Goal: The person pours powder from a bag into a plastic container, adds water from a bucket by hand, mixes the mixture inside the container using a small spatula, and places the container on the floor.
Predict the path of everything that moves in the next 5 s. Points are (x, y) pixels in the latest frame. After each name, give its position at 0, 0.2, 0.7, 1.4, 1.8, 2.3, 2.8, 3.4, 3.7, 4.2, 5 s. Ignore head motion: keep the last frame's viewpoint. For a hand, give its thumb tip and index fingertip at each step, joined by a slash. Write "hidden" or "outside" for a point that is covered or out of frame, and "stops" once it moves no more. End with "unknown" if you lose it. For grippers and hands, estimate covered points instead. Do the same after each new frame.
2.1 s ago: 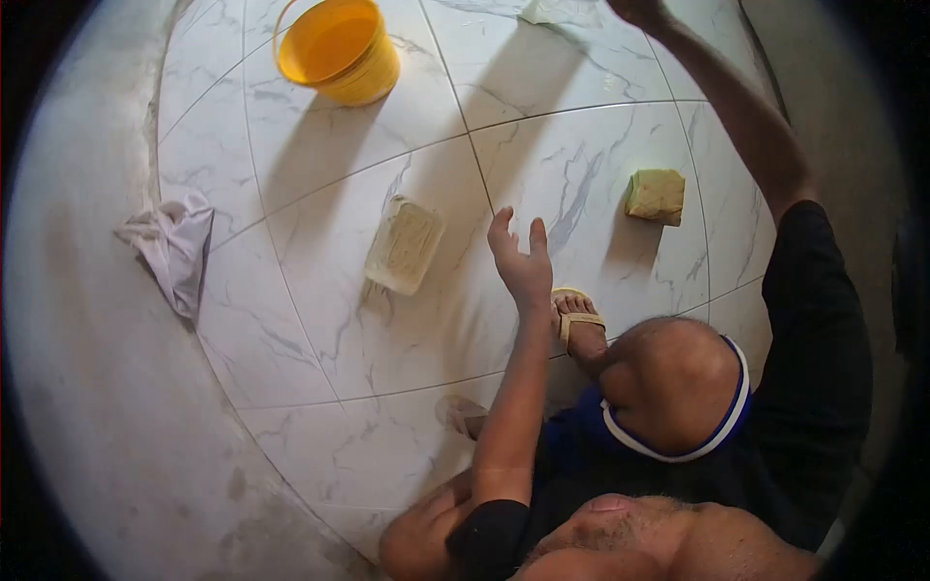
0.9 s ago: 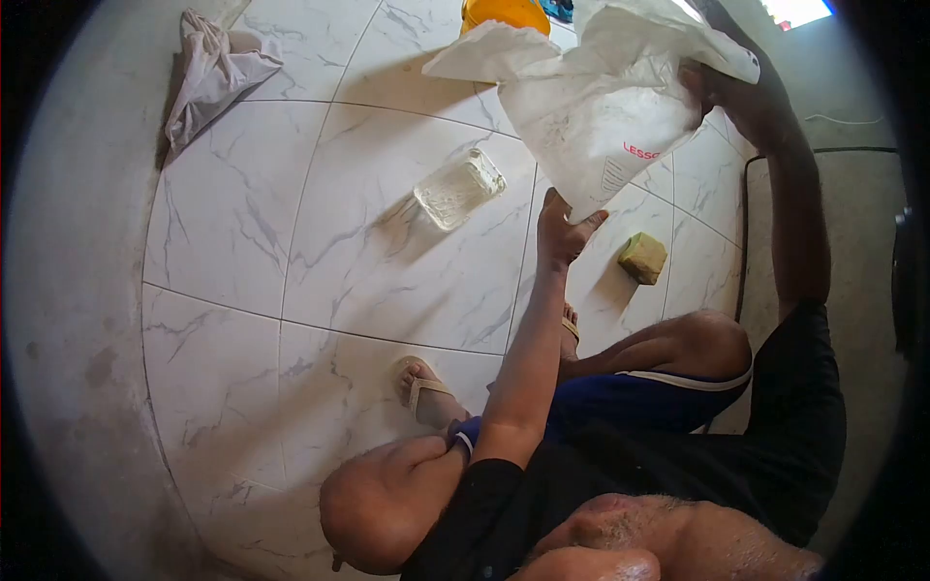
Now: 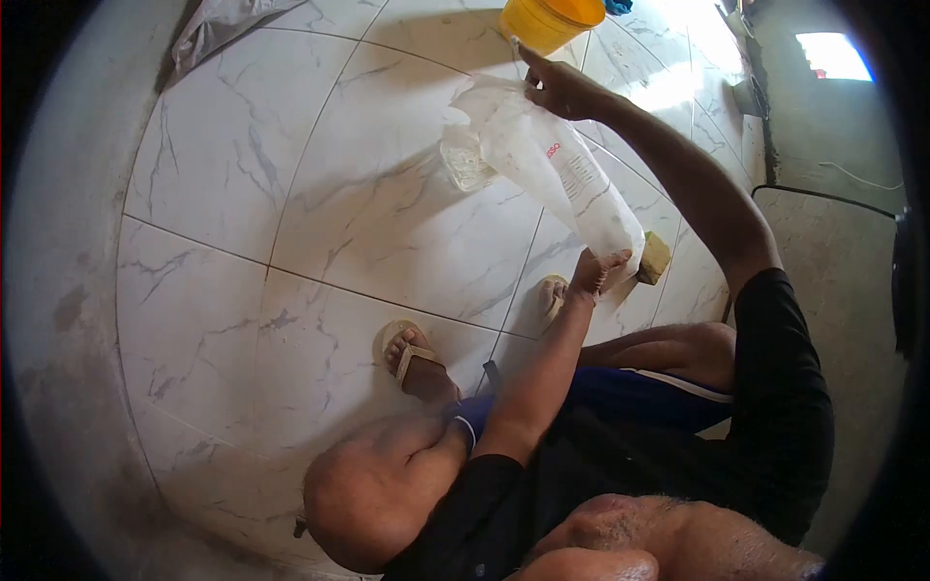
white translucent plastic powder bag: (552, 163) (551, 171) (561, 170) (568, 172) (567, 167) (570, 171) (567, 171) stops
left hand: (628, 252)/(623, 235) (627, 246)/(630, 237) (634, 244)/(649, 238) (648, 237)/(659, 234) (654, 232)/(659, 225) stops
right hand: (529, 90)/(517, 38) (518, 98)/(504, 50) (518, 91)/(503, 47) (521, 96)/(505, 52) (513, 93)/(500, 48) (521, 98)/(501, 61) (520, 107)/(501, 69) (513, 120)/(502, 75) (517, 132)/(527, 82) (553, 134)/(537, 89) (551, 134)/(526, 86)

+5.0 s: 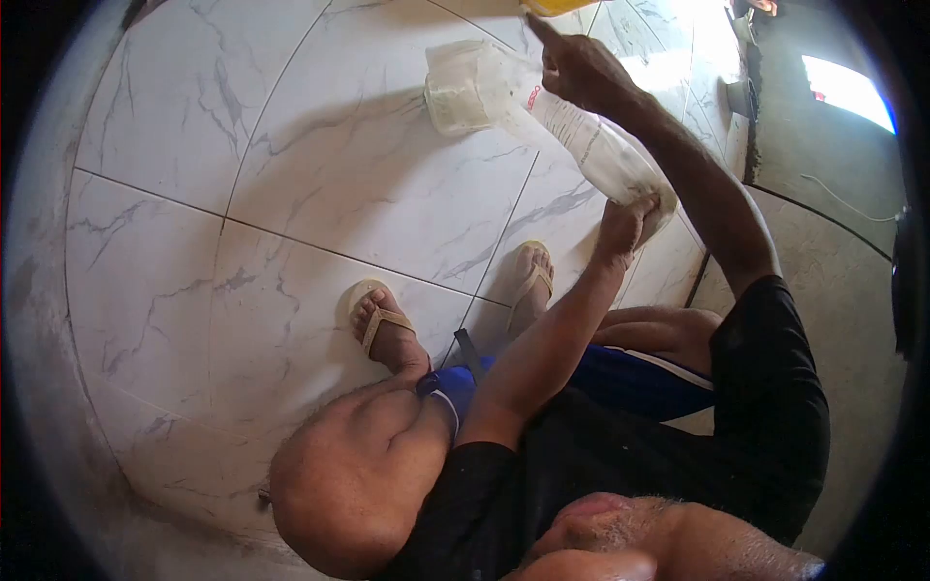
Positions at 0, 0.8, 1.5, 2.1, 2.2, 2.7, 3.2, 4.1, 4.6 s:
white translucent plastic powder bag: (555, 122) (564, 122) (557, 118) (548, 98) (554, 90) (553, 76) (546, 74) (558, 79) (557, 70)
left hand: (654, 197)/(655, 185) (652, 198)/(655, 179) (643, 200)/(641, 192) (636, 197)/(628, 191) (629, 194)/(627, 196) (613, 195)/(607, 200) (606, 189)/(597, 195) (574, 193)/(559, 176) (561, 187)/(538, 159)
right hand: (548, 75)/(526, 18) (556, 63)/(535, 6) (566, 73)/(534, 40) (490, 132)/(459, 111) (497, 124)/(464, 95) (514, 106)/(517, 61) (510, 102)/(517, 56) (582, 87)/(579, 77) (606, 82)/(608, 77)

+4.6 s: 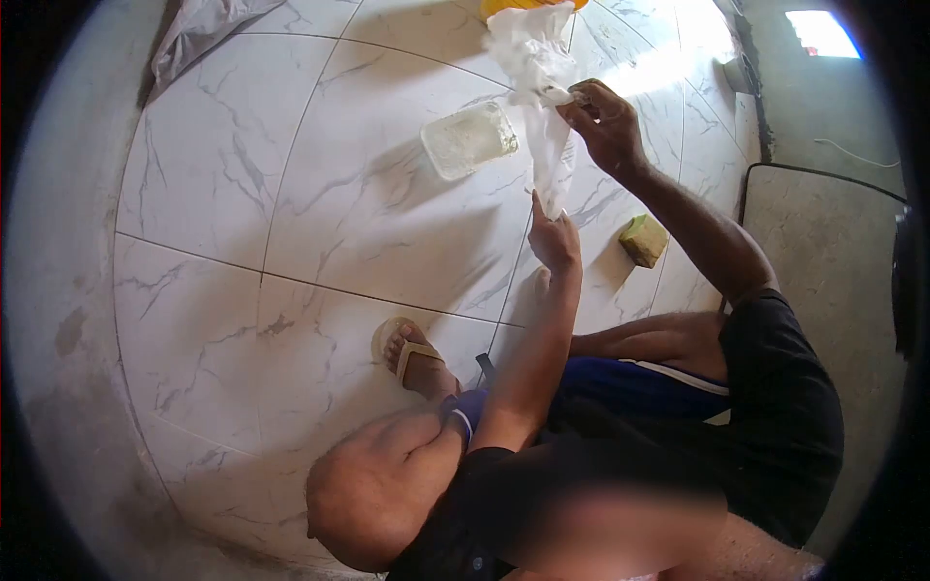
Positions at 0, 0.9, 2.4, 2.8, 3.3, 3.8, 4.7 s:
white translucent plastic powder bag: (542, 94) (562, 98) (665, 87) stops
rectangular plastic container: (469, 141) (469, 141) (435, 170) (413, 200) (412, 237) (405, 246) (427, 210)
yellow bucket: (532, 6) (532, 6) outside (548, 9) (553, 61) (569, 103) (543, 102)
left hand: (557, 211)/(531, 188) (547, 209)/(521, 188) (420, 175)/(417, 173) (397, 213)/(384, 202) (391, 265)/(376, 249) (380, 274)/(366, 252) (403, 243)/(385, 229)
right hand: (565, 107)/(568, 101) (595, 96)/(600, 97) (565, 2)/(566, 10) (575, 21)/(576, 24) (576, 84)/(579, 78) (591, 109)/(594, 95) (504, 104)/(510, 123)

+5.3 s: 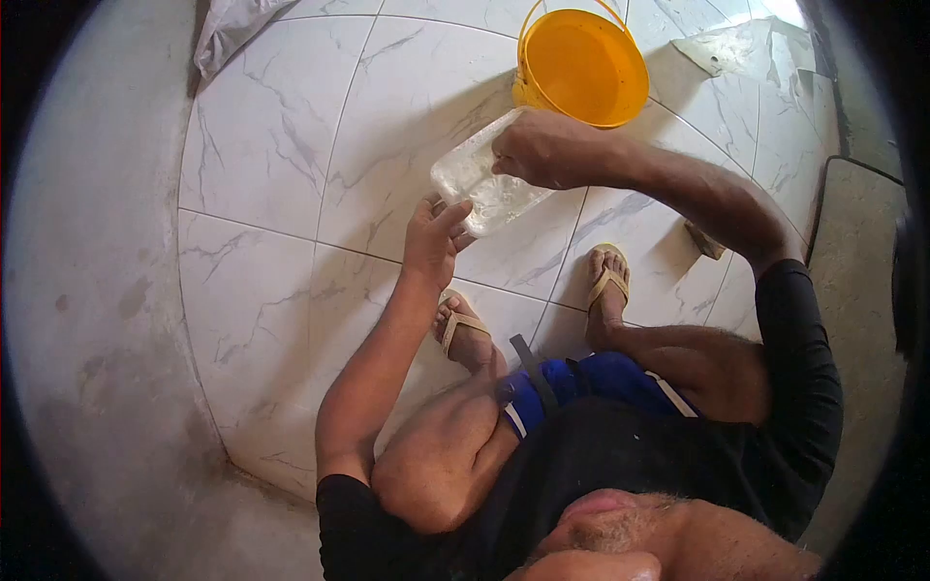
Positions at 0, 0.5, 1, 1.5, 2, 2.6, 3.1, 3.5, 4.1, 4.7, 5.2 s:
rectangular plastic container: (482, 177) (503, 170) (486, 176) (469, 169) (460, 167) (479, 169) (500, 159) stops
left hand: (466, 203)/(458, 188) (470, 202)/(455, 182) (461, 211)/(447, 192) (445, 209)/(438, 191) (439, 208)/(430, 192) (451, 210)/(444, 192) (470, 202)/(460, 182) (478, 196)/(470, 178) (480, 198)/(471, 173) (474, 201)/(467, 181) (477, 197)/(470, 182)
right hand: (501, 170)/(514, 162) (537, 103)/(526, 91) (577, 76)/(580, 75) (578, 83)/(575, 73) (575, 85)/(578, 81) (559, 73)/(568, 91) (528, 72)/(546, 100) (508, 108)/(531, 123) (537, 86)/(535, 87) (578, 82)/(583, 85) (543, 82)/(537, 94)

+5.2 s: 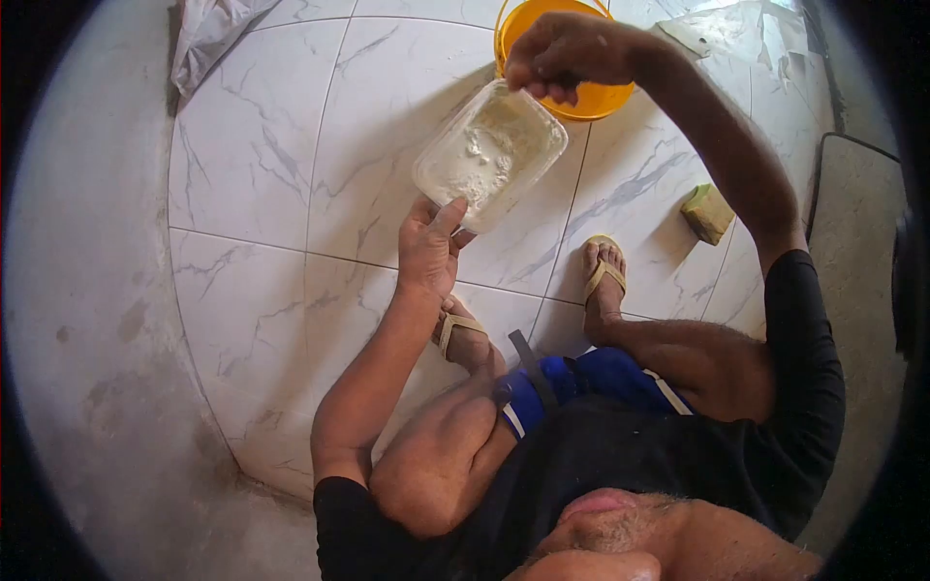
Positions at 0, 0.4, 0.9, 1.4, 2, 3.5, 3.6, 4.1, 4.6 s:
rectangular plastic container: (490, 155) (472, 168) (471, 164) (484, 166) (464, 178) (446, 184) (450, 187) (459, 188) (490, 217)
left hand: (462, 200)/(455, 184) (466, 200)/(461, 180) (468, 203)/(463, 188) (470, 205)/(462, 183) (452, 217)/(448, 202) (432, 229)/(430, 209) (433, 232)/(429, 209) (445, 238)/(435, 219) (463, 262)/(458, 234)
right hand: (522, 77)/(517, 90) (489, 166)/(502, 155) (487, 173)/(480, 172) (494, 181)/(485, 174) (491, 184)/(482, 177) (505, 179)/(474, 175) (498, 172)/(474, 164) (505, 196)/(497, 192) (508, 247)/(518, 234)

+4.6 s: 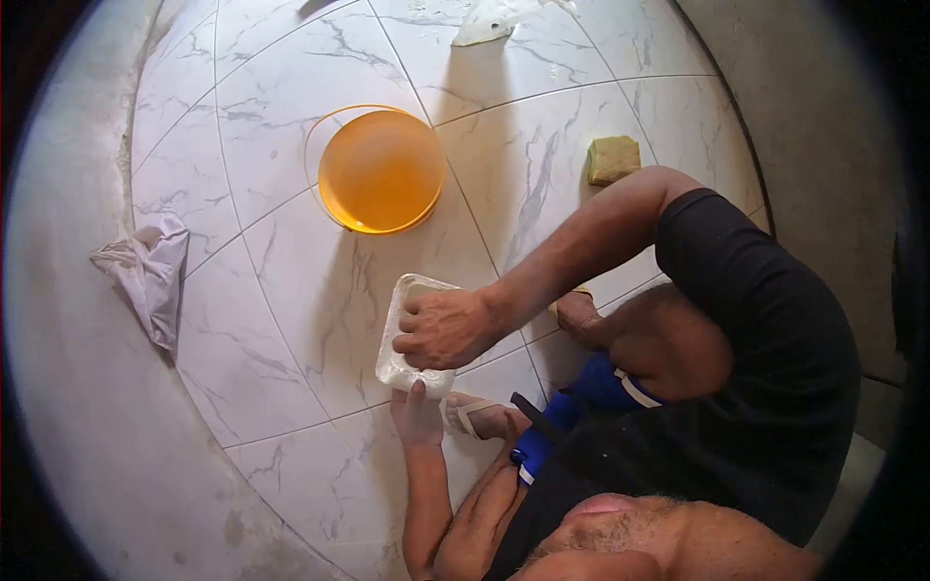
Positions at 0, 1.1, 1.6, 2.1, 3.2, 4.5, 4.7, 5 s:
rectangular plastic container: (418, 336) (379, 399) (371, 346) (383, 322) (364, 311) (362, 297) stops
left hand: (418, 383)/(407, 361) (404, 434)/(386, 417) (387, 398)/(374, 379) (387, 387)/(377, 365) (366, 374)/(352, 342) (361, 360)/(346, 330) stops
right hand: (429, 364)/(431, 349) (366, 409)/(353, 406) (318, 226)/(320, 221) (386, 178)/(388, 181) (395, 206)/(399, 203) (373, 193)/(398, 200) (359, 191)/(384, 195) (368, 195)/(389, 200)

